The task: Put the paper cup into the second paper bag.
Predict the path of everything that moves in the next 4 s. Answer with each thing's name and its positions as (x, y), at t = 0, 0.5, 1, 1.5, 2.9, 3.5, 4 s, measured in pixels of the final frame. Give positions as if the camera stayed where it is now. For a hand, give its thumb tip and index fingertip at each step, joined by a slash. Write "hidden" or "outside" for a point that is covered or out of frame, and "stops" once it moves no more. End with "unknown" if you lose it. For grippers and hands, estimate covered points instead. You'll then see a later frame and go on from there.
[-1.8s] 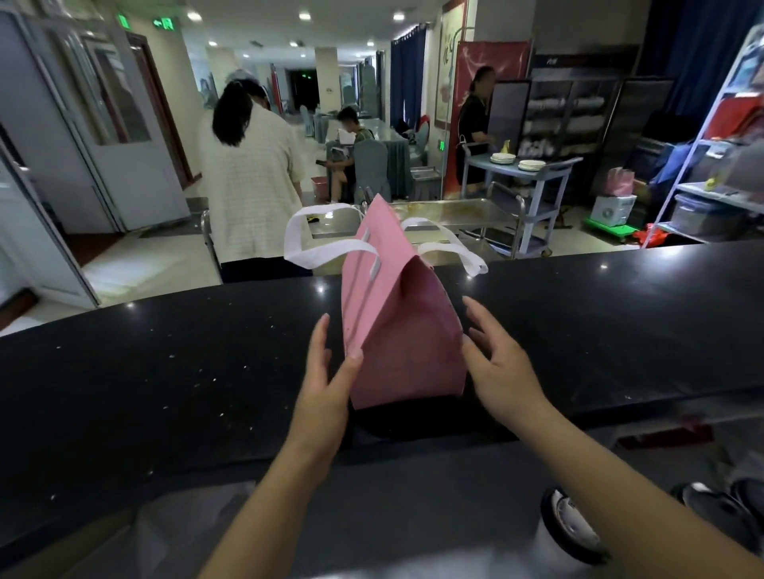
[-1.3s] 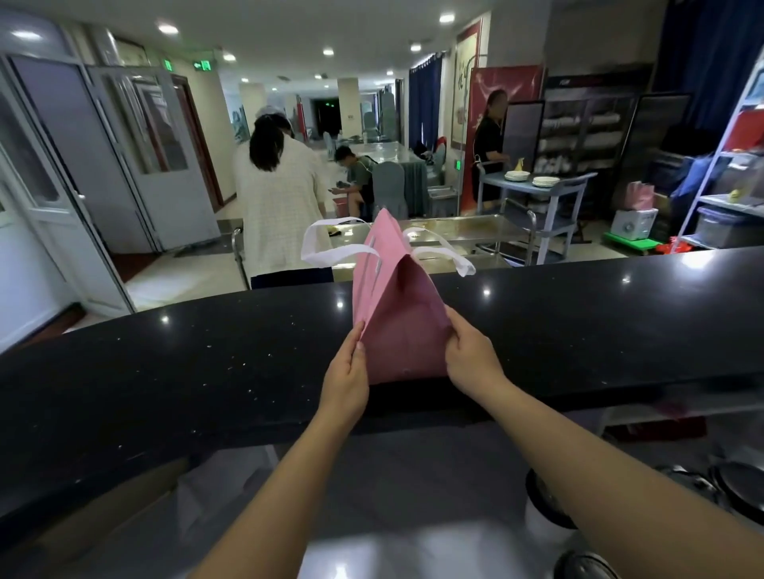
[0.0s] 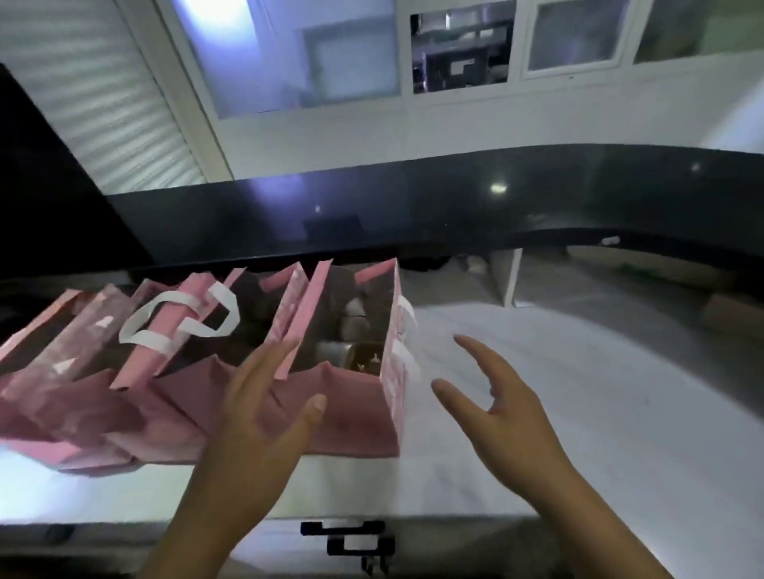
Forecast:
pink paper bag with cat print: (344, 364) (333, 361) (426, 423) outside hidden outside outside
left hand: (328, 403)/(307, 337) (322, 320)/(338, 278) (412, 355)/(443, 329) outside outside outside outside
right hand: (435, 381)/(456, 331) (390, 329)/(391, 334) (514, 436)/(499, 453) outside unknown

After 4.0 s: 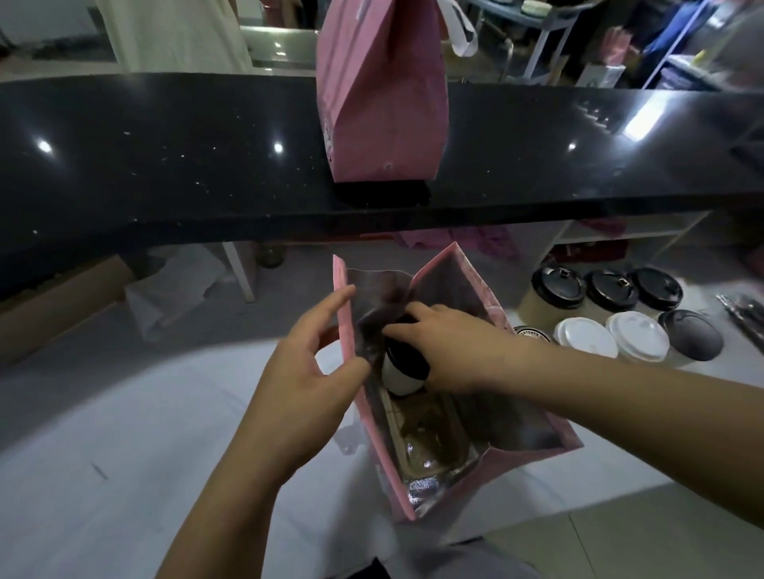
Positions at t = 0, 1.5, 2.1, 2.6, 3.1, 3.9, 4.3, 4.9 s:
pink paper bag with cat print: (442, 400) (460, 408) (535, 391) (560, 391) (547, 401) (465, 407) (459, 397) (462, 394)
white paper cup with black lid: (405, 362) (417, 369) (422, 362) stops
brown paper cup with black lid: (534, 335) (534, 335) (534, 335) (527, 363) (566, 303) (442, 446) (442, 449) (445, 440)
left hand: (367, 353)/(357, 278) (384, 354)/(393, 289) (499, 369)/(466, 297) (505, 441)/(487, 383) (579, 527)/(480, 380) (505, 537)/(423, 408) (493, 531)/(405, 395) (495, 510)/(415, 382)
right hand: (422, 374)/(380, 322) (445, 359)/(416, 323) (597, 331)/(571, 320) (550, 382)/(504, 347) (592, 342)/(554, 286) (461, 474)/(402, 420) (460, 465)/(407, 431) (460, 454)/(405, 415)

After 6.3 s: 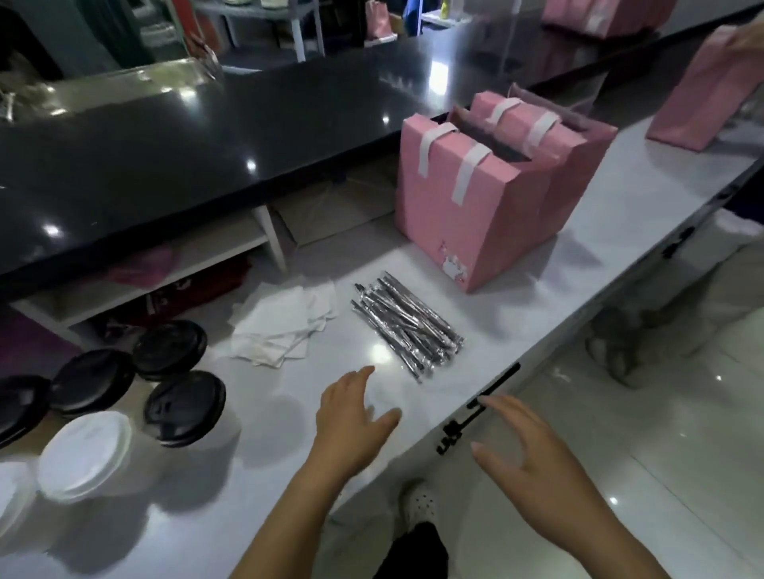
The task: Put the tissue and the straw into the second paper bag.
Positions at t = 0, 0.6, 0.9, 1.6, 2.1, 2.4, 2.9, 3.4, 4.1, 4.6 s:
pair of wrapped black straws: hidden (360, 328) (347, 344) (364, 315) (362, 316) (375, 292) (387, 300) (397, 266) (397, 246) (406, 264)
white tissues: (277, 315) (277, 315) (277, 315) (277, 315) (277, 315) (277, 315) (277, 315) (286, 306) (348, 269) (391, 276)
left hand: (398, 404)/(371, 362) (362, 342)/(333, 304) (359, 359)/(356, 348) (379, 318)/(370, 309) (374, 311)/(362, 305) (385, 292)/(372, 278) (397, 303)/(390, 290) (310, 310)/(282, 300) (350, 270)/(347, 265) (403, 273)/(379, 267)
right hand: (470, 448)/(471, 399) (424, 326)/(414, 306) (395, 311)/(384, 300) (361, 280)/(359, 286) (385, 302)/(397, 302) (369, 273)/(367, 281) (370, 275)/(373, 281) (387, 255)/(389, 252) (397, 229)/(382, 239) (393, 241)/(379, 233)

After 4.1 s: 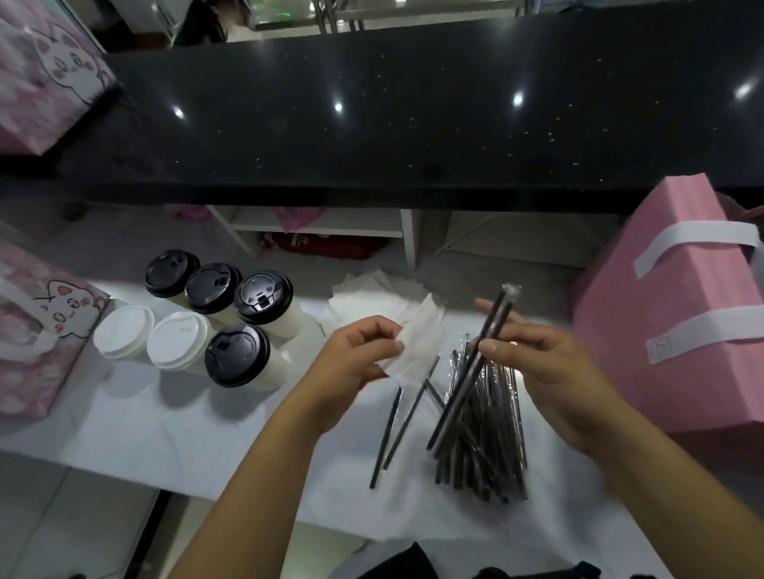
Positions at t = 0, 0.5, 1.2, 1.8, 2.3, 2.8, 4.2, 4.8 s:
pair of wrapped black straws: (474, 370) (467, 399) (481, 382) (493, 373) (491, 370) (496, 376) (476, 398) (486, 460)
white tissues: (415, 343) (451, 391) (469, 381) (477, 373) (473, 374) (476, 380) (467, 396) (472, 429)
left hand: (406, 353)/(404, 347) (456, 406)/(443, 371) (406, 342)/(410, 336) (355, 307)/(348, 297) (337, 299)/(344, 293) (345, 314)/(339, 299) (438, 370)/(452, 374) (434, 398)/(466, 388)
right hand: (482, 355)/(472, 342) (472, 362)/(469, 334) (487, 370)/(480, 361) (491, 364)/(490, 357) (487, 363)/(485, 352) (500, 374)/(489, 360) (497, 376)/(484, 363) (504, 433)/(487, 419)

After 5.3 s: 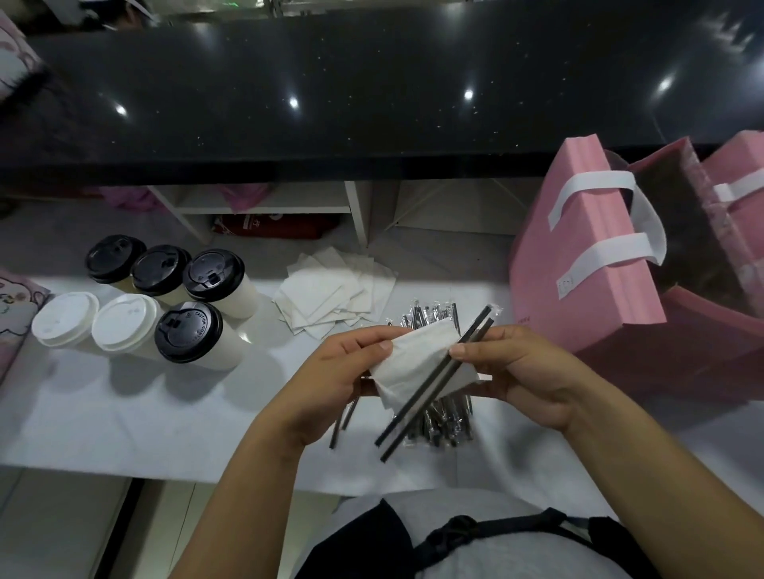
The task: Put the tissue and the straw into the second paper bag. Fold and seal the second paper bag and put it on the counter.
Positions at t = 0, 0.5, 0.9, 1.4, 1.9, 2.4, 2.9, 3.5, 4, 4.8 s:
pink paper bag with cat print: (18, 313) (18, 313) (18, 313) (18, 313) (18, 313) (18, 313) outside outside outside outside
pair of wrapped black straws: (436, 382) (454, 382) (444, 409) (315, 499) outside outside outside outside outside hidden
white tissues: (423, 367) (454, 377) (446, 410) (324, 507) outside outside outside outside outside hidden
left hand: (388, 345)/(414, 337) (442, 374)/(444, 342) (430, 400)/(439, 381) (313, 499)/(330, 475) outside outside outside outside outside outside
right hand: (449, 362)/(436, 358) (465, 352)/(459, 337) (454, 379)/(442, 369) (300, 467)/(290, 449) outside outside outside outside outside outside

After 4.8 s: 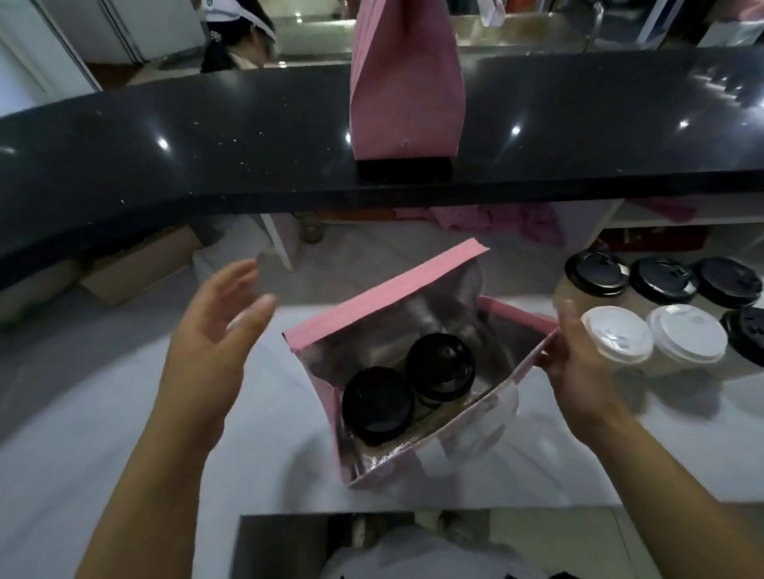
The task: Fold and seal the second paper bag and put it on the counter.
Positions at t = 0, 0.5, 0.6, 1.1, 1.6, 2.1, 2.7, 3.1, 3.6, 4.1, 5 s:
pink paper bag with cat print: (418, 364) (417, 372) (421, 380) (471, 426) (484, 398) (485, 395) (488, 396) (492, 413) (485, 409) (467, 399) (470, 403)
left hand: (277, 299)/(261, 257) (395, 464)/(341, 364) (395, 422)/(374, 364) (438, 399)/(428, 379) (436, 348)/(431, 335) (432, 335)/(424, 325) (438, 327)/(477, 323) (450, 335)/(472, 330) (461, 381)/(467, 361) (430, 373)/(458, 361) (446, 379)/(464, 367)
right hand: (557, 296)/(510, 324) (518, 381)/(503, 353) (518, 370)/(505, 350) (610, 384)/(584, 367) (606, 330)/(599, 328) (606, 326)/(616, 318) (610, 327)/(608, 300) (621, 337)/(616, 329) (624, 357)/(627, 306) (612, 365)/(600, 355) (596, 379)/(582, 369)

